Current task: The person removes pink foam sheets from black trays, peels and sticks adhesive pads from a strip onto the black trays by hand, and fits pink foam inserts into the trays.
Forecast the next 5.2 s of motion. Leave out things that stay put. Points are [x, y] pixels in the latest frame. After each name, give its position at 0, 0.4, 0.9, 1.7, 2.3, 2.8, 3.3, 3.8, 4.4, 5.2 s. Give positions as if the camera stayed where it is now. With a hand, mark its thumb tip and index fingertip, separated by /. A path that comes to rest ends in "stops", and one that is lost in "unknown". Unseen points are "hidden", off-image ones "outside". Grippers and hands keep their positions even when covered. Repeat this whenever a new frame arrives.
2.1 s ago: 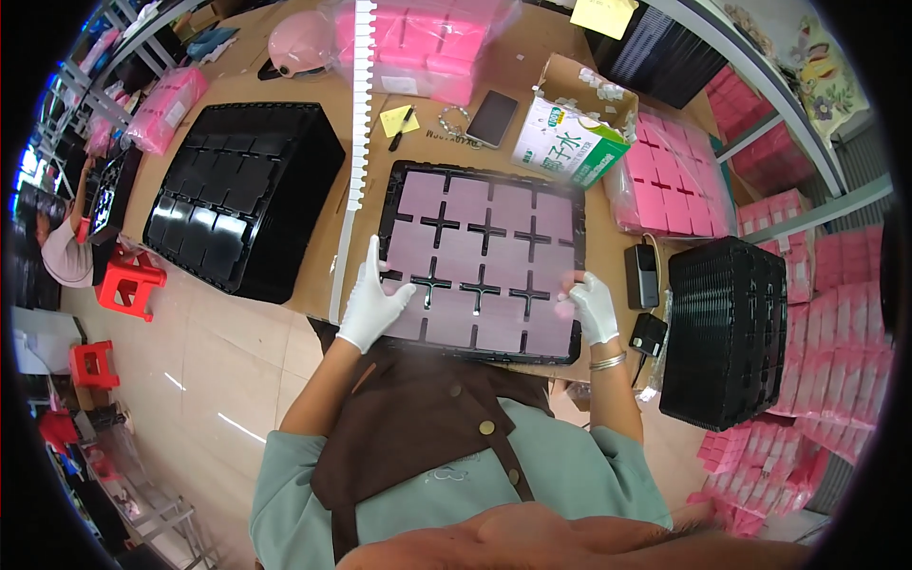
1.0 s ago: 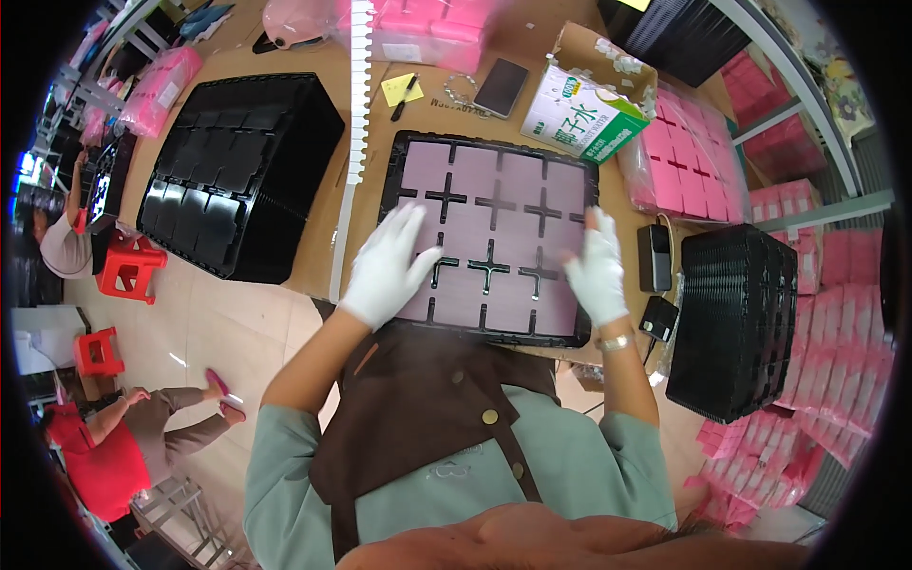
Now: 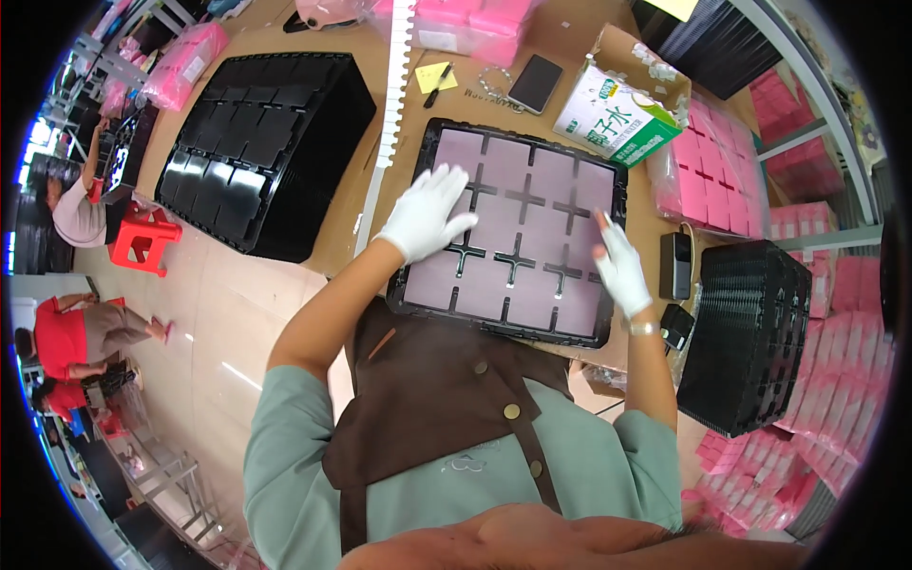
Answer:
black plastic tray: [512, 231] [512, 231] [512, 231] [187, 143] [241, 135] stops
pink foam sheet: [512, 231] [512, 231] [512, 231] [177, 156] hidden hidden hidden hidden hidden hidden
white adhesive pad strip: [395, 93] [395, 93] [395, 93] [395, 93] [395, 93] [395, 93] [393, 60] [367, 80] [344, 78] [342, 107]
small white adhesive pad: hidden hidden hidden hidden hidden hidden hidden [414, 184] [459, 141] [450, 143]
left hand: [468, 223]/[460, 179] [411, 322]/[428, 296] [409, 289]/[380, 241] [147, 333]/[139, 311] [280, 198]/[278, 182] [301, 194]/[288, 173] [421, 146]/[425, 152] [391, 146]/[400, 151] [372, 155]/[381, 160] [372, 141]/[384, 139]
right hand: [585, 248]/[597, 214] [581, 341]/[585, 317] [600, 317]/[619, 309] [735, 345]/[733, 223] outside [476, 252]/[460, 261] [444, 188]/[443, 183] [429, 178]/[433, 175] [456, 142]/[469, 118] [441, 234]/[444, 226]

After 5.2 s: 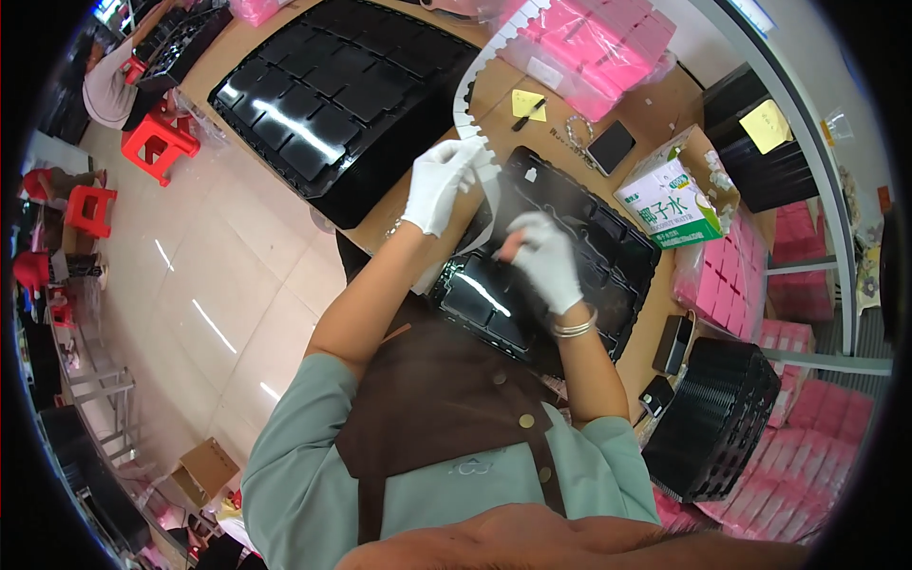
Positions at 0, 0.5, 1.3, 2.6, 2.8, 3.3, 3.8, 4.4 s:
white adhesive pad strip: [463, 100] [470, 106] [510, 77] [495, 93] [533, 100] [530, 110] [503, 88] [515, 98]
small white adhesive pad: hidden [500, 233] [466, 290] stops
small white adhesive pad: hidden hidden hidden [614, 289] [586, 366] [583, 365] [580, 365] hidden
left hand: [478, 144]/[485, 147] [481, 164]/[485, 172] [504, 153]/[507, 161] [495, 162]/[498, 163] [516, 179]/[521, 183] [515, 189]/[519, 193] [493, 170]/[497, 176] [486, 242]/[489, 229]
right hand: [502, 254]/[508, 248] [489, 242]/[506, 231] [640, 249]/[640, 248] [618, 294]/[622, 293] [600, 359]/[600, 357] [592, 362]/[591, 362] [632, 300]/[630, 300] [635, 250]/[638, 249]

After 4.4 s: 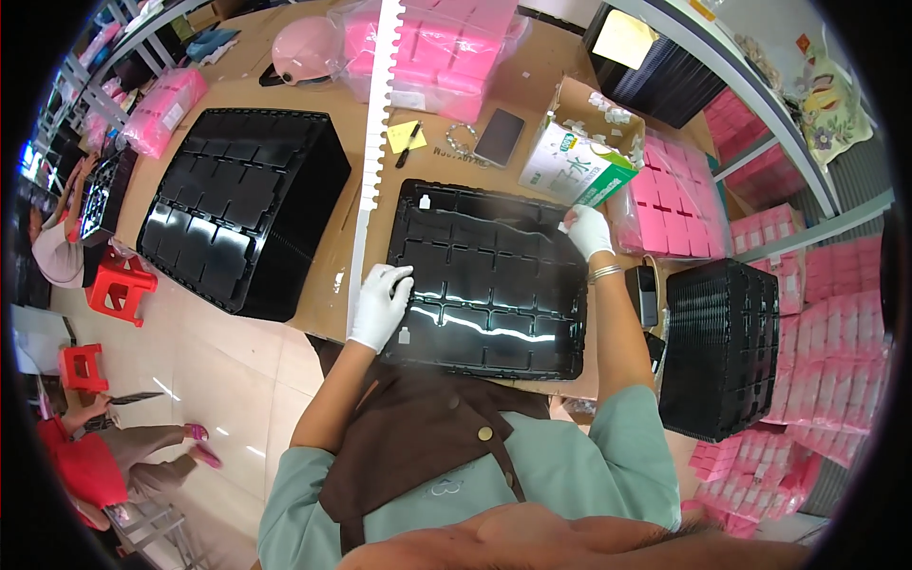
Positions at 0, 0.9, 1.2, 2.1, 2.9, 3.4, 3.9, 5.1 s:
right hand: [567, 223]/[569, 221] [572, 221]/[573, 221] [516, 202]/[512, 203] [439, 198]/[442, 195] [432, 303]/[424, 303] [423, 329]/[422, 327] [419, 329]/[418, 327] [417, 333]/[416, 332]

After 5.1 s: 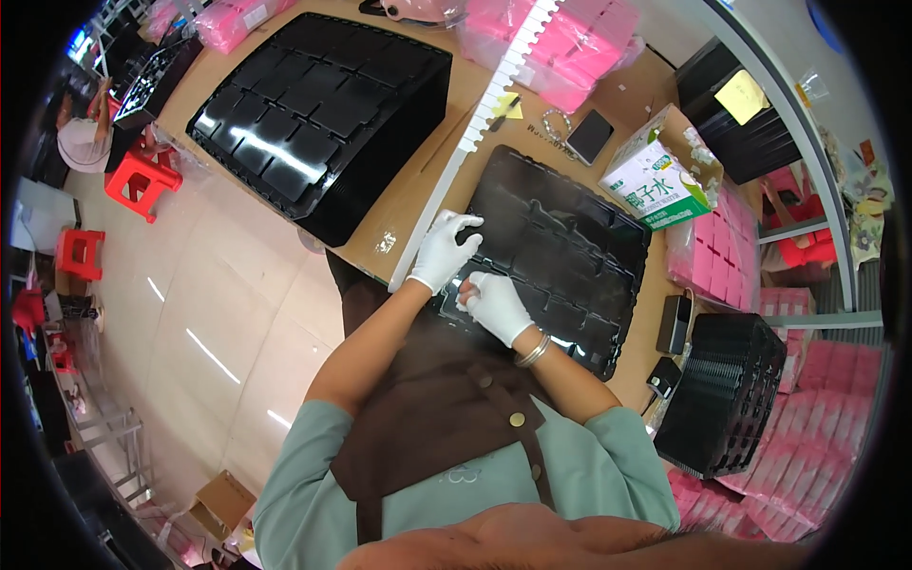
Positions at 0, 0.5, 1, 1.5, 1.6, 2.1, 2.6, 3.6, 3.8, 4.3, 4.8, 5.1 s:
pink foam sheet: [721, 247] [721, 247] [721, 247] [721, 247] [728, 245] [729, 247] [596, 268] [551, 261] stops
left hand: [476, 240]/[476, 223] [477, 239]/[476, 222] [476, 238]/[475, 222] [466, 239]/[465, 223] [465, 238]/[465, 222] [472, 241]/[475, 226] [531, 244]/[529, 245] [457, 283]/[446, 221] [458, 287]/[447, 231] [457, 277]/[448, 239] [533, 231]/[531, 193] [529, 213]/[519, 173]
right hand: [468, 296]/[466, 296] [467, 289]/[467, 290] [602, 208]/[600, 205] [721, 188]/[721, 188] [717, 230]/[717, 232] [754, 254]/[748, 253] [549, 287]/[547, 281] [606, 321]/[602, 321] [606, 324]/[602, 324] [631, 321]/[634, 323] [588, 251]/[620, 233] [591, 253]/[623, 233]

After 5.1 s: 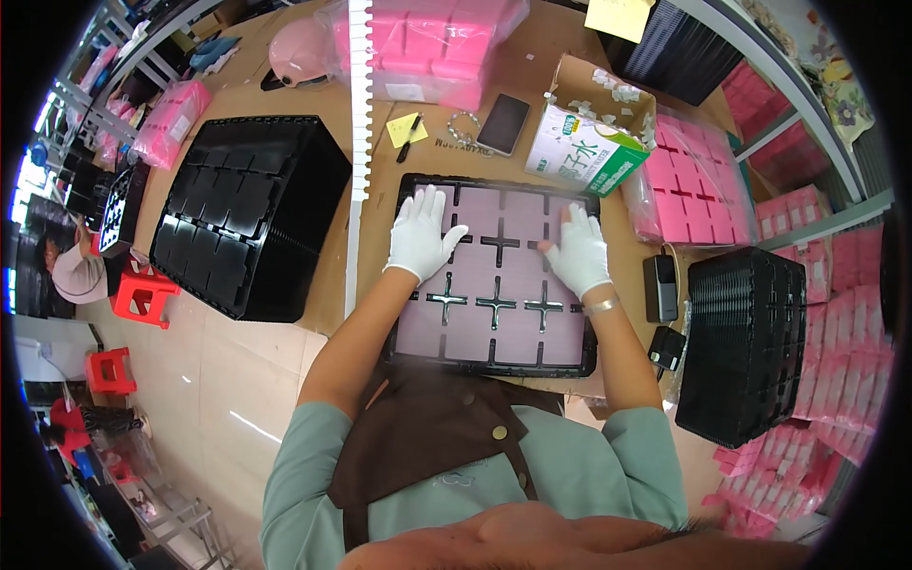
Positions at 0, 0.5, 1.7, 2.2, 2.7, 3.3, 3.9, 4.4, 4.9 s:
black plastic tray: [494, 275] [494, 275] [487, 283] [499, 283] [86, 259] [217, 218] stops
pink foam sheet: [494, 275] [494, 275] [489, 279] [502, 276] [77, 263] hidden hidden hidden hidden
white adhesive pad strip: [361, 128] [361, 128] [361, 128] [361, 128] [361, 128] [361, 128] [354, 105] [303, 128] [193, 178]
left hand: [460, 231]/[438, 196] [448, 219]/[434, 192] [399, 333]/[379, 297] [406, 333]/[386, 313] [136, 421]/[126, 416] [272, 255]/[268, 242] [358, 156]/[354, 151] [353, 325]/[370, 326] [156, 454]/[168, 466]
right hand: [541, 248]/[572, 213] [535, 248]/[568, 223] [610, 331]/[619, 326] [593, 340]/[614, 331] [553, 323]/[559, 298] [509, 337]/[508, 335] [482, 330]/[480, 325] outside outside

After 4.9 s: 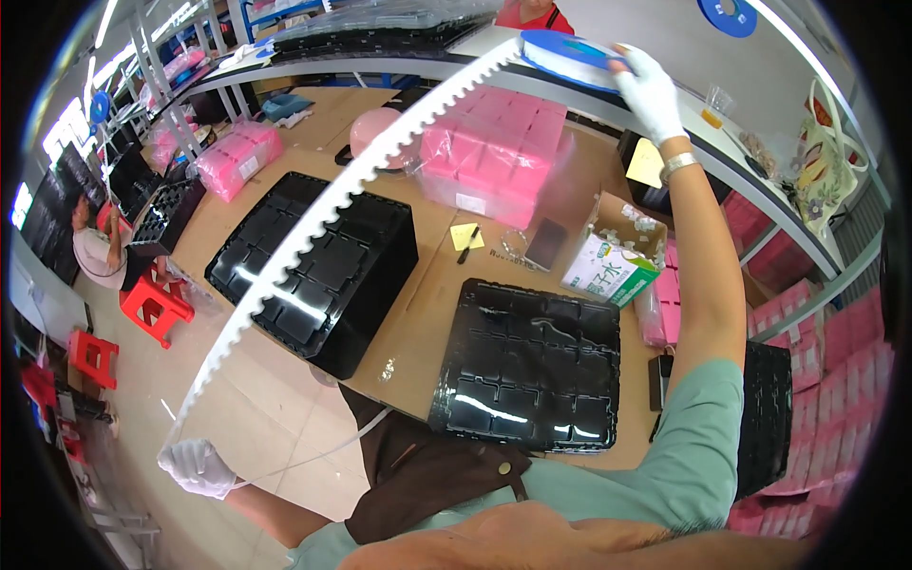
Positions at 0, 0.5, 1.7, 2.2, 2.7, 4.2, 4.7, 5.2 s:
white adhesive pad strip: [314, 221] [372, 265] [436, 251] [432, 248] [420, 272] [436, 277] [444, 284] [449, 298]
blue tape reel: [573, 60] [556, 81] [556, 81] [556, 81] [556, 81] hidden hidden hidden
small white adhesive pad: hidden hidden hidden hidden hidden hidden [460, 387] [593, 412]
left hand: [163, 453]/[175, 469] [216, 436]/[217, 425] [392, 349]/[404, 349] [414, 357]/[422, 355] [392, 354]/[399, 351] [436, 364]/[441, 363] [446, 375]/[452, 376] [447, 378]/[449, 380]
right hand: [623, 67]/[621, 51] [573, 209]/[567, 196] [493, 299]/[496, 292] [444, 359]/[449, 347] [456, 394]/[458, 388] [594, 324]/[605, 304] [464, 393]/[468, 390] [597, 409]/[597, 406]

